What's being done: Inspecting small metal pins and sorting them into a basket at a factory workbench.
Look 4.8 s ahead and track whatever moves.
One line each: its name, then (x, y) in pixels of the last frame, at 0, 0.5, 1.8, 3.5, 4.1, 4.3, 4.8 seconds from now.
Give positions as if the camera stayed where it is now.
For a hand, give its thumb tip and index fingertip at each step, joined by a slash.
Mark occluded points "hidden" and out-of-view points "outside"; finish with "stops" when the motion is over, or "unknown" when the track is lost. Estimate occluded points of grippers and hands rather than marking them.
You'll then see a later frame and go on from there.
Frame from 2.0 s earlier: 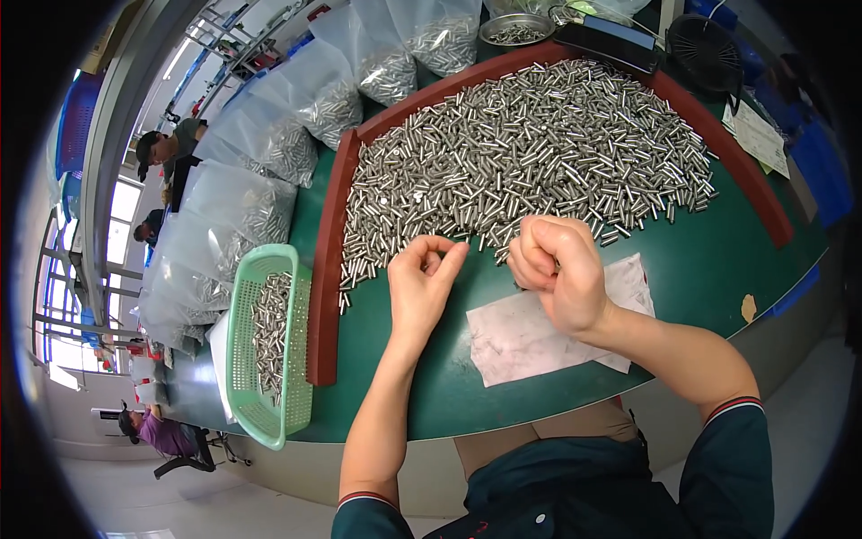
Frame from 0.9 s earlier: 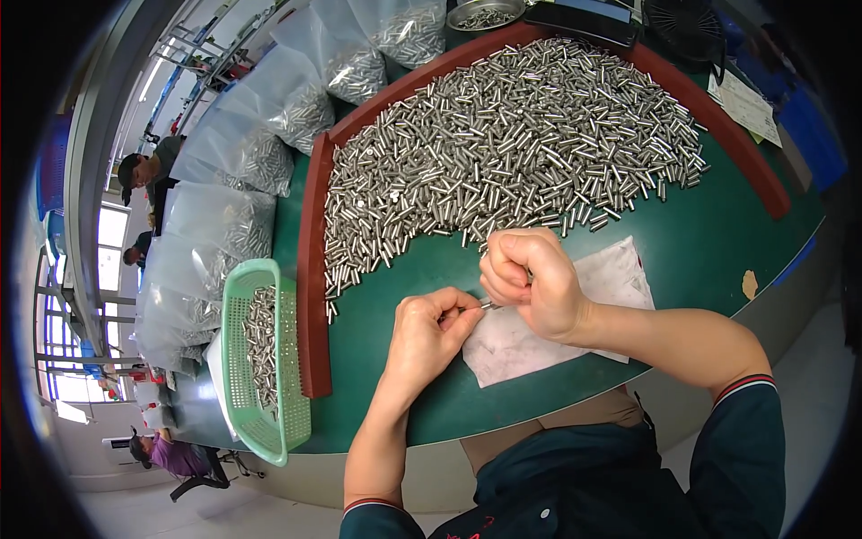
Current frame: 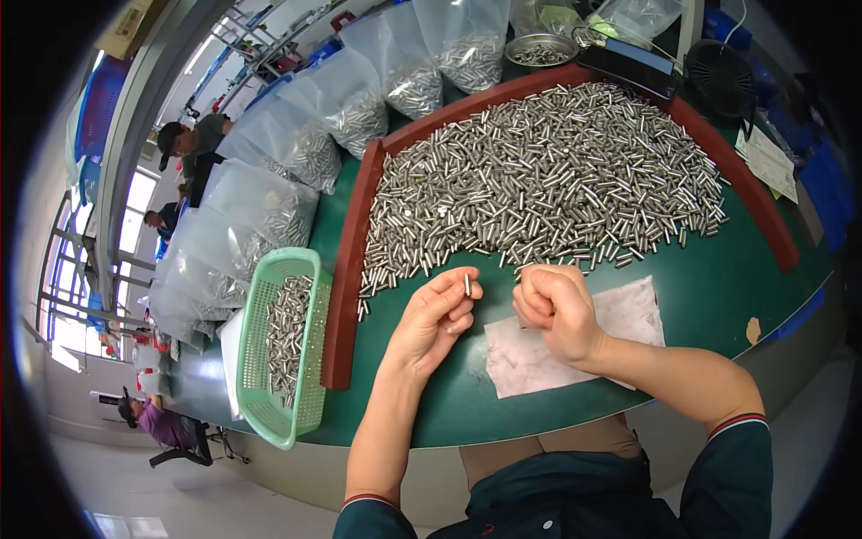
small metal pin: hidden (482, 253) (509, 333) (458, 279) hidden hidden hidden
small metal pin: hidden hidden hidden hidden (478, 272) (494, 308) (516, 329)
left hand: (458, 285)/(470, 276) (474, 258)/(468, 255) (501, 338)/(490, 335) (444, 265)/(458, 275) (469, 279)/(466, 274) (482, 314)/(478, 310) (502, 337)/(500, 330)

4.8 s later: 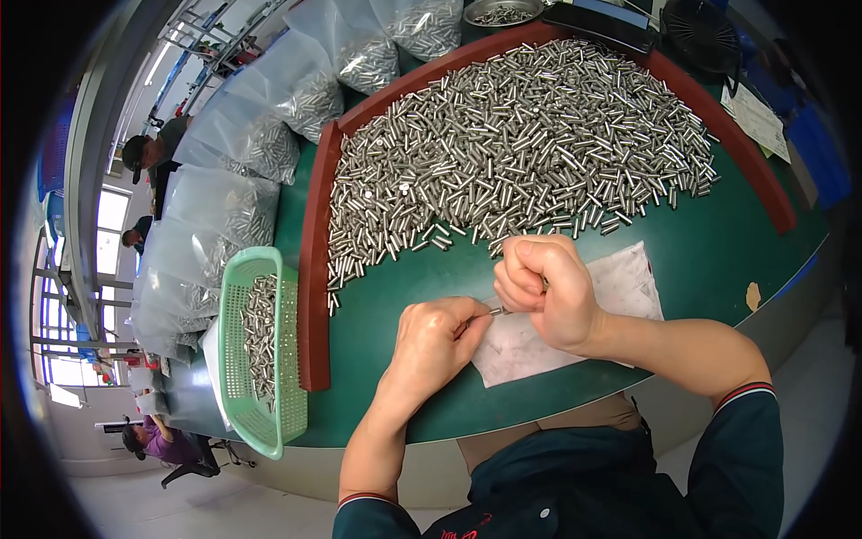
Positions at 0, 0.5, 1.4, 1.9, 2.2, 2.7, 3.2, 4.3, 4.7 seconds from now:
small metal pin: (496, 311) (493, 312) (470, 293) (454, 281) hidden hidden hidden hidden hidden
left hand: (481, 321)/(478, 315) (480, 321)/(478, 316) (484, 317)/(474, 321) (446, 289)/(452, 280) (405, 248)/(411, 261) (447, 274)/(441, 269) (471, 327)/(463, 314) (477, 312)/(469, 312) (387, 243)/(406, 259)

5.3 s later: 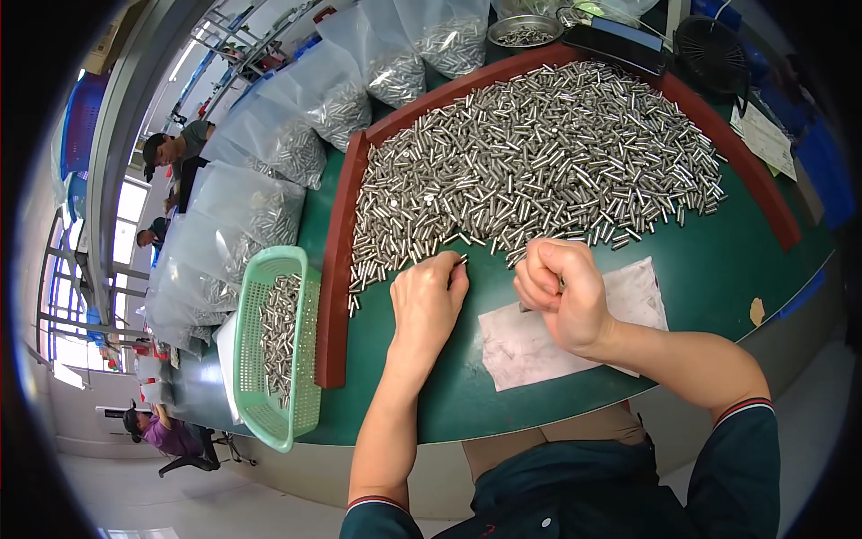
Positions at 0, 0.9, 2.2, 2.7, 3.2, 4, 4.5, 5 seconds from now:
small dark metal scraping tool: (525, 306) (535, 322) (271, 316) (696, 333) (703, 294) (707, 294) (710, 301) (720, 300)
small metal pin: (461, 261) (473, 321) (512, 300) (505, 303) (498, 301) (507, 297) (504, 300) (511, 301)
left hand: (454, 268)/(448, 269) (481, 325)/(474, 321) (509, 306)/(505, 298) (496, 312)/(490, 303) (490, 307)/(482, 301) (496, 305)/(488, 297) (499, 307)/(497, 299) (505, 305)/(501, 297)
right hand: (536, 249)/(555, 289) (509, 310)/(530, 306) (280, 313)/(269, 290) (682, 315)/(692, 318) (693, 281)/(699, 278) (697, 285)/(702, 279) (703, 287)/(707, 286) (708, 282)/(711, 286)

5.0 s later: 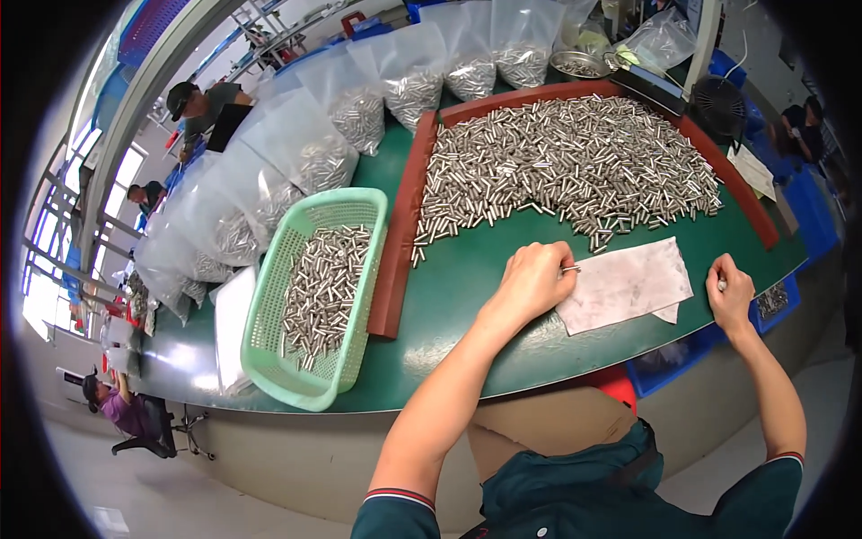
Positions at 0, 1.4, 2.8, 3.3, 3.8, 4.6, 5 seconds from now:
small dark metal scraping tool: (722, 284) (720, 297) (656, 268) (686, 263) (665, 269) (631, 247) (628, 246)
left hand: (567, 271)/(561, 267) (560, 281)/(553, 276) (563, 284)/(554, 279) (561, 284)/(552, 279) (561, 285)/(552, 282) (578, 291)/(569, 278) (571, 290)/(565, 280)
right hand: (712, 271)/(715, 274) (712, 279)/(715, 283) (623, 310)/(604, 290) (652, 299)/(629, 274) (636, 277)/(637, 272) (637, 207)/(646, 247) (629, 203)/(640, 243)

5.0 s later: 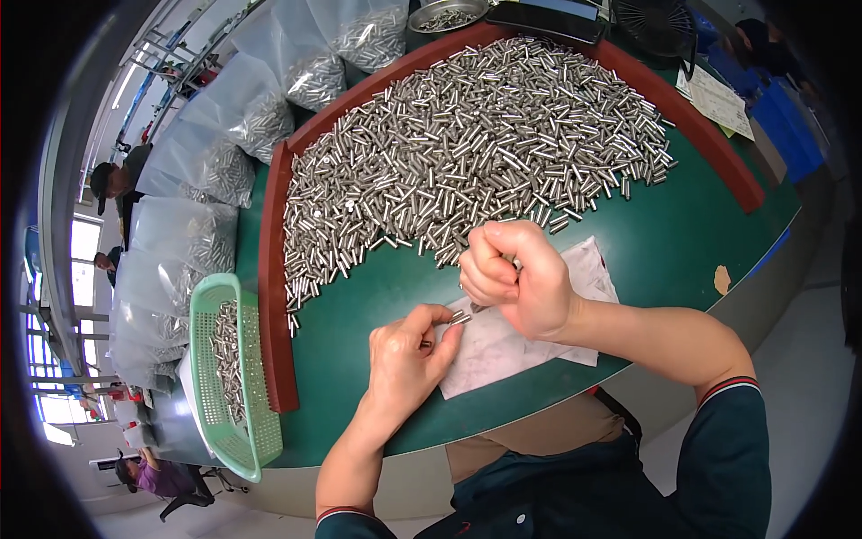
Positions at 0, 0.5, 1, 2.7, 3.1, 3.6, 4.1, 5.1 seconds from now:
small metal pin: (461, 319) (459, 318) (461, 317) (460, 321) (460, 323) (460, 325) (462, 326) (432, 314)
left hand: (452, 330)/(442, 321) (452, 329)/(441, 322) (452, 328)/(443, 322) (448, 335)/(444, 323) (451, 335)/(447, 323) (449, 333)/(448, 325) (455, 332)/(450, 325) (422, 312)/(441, 321)

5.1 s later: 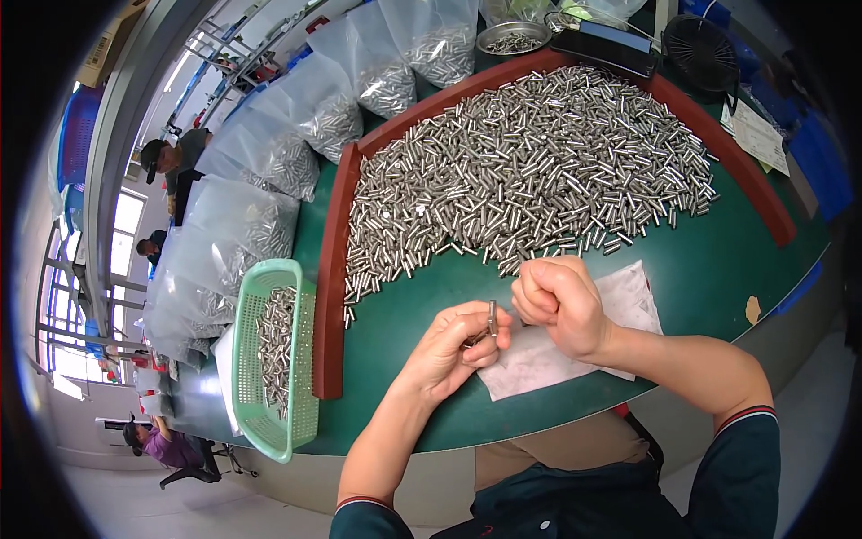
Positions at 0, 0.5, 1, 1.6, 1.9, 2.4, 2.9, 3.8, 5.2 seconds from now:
large heap of metal pins: (525, 166) (525, 166) (525, 166) (547, 165) (544, 168) (545, 173) (523, 176) (493, 196) (528, 189)
left hand: (484, 315)/(500, 325) (245, 309)/(249, 300) (443, 199)/(435, 174) (555, 152)/(533, 130) (529, 193)/(515, 175) (500, 268)/(491, 228) (503, 146)/(478, 127) (484, 283)/(478, 253) (513, 314)/(506, 312)

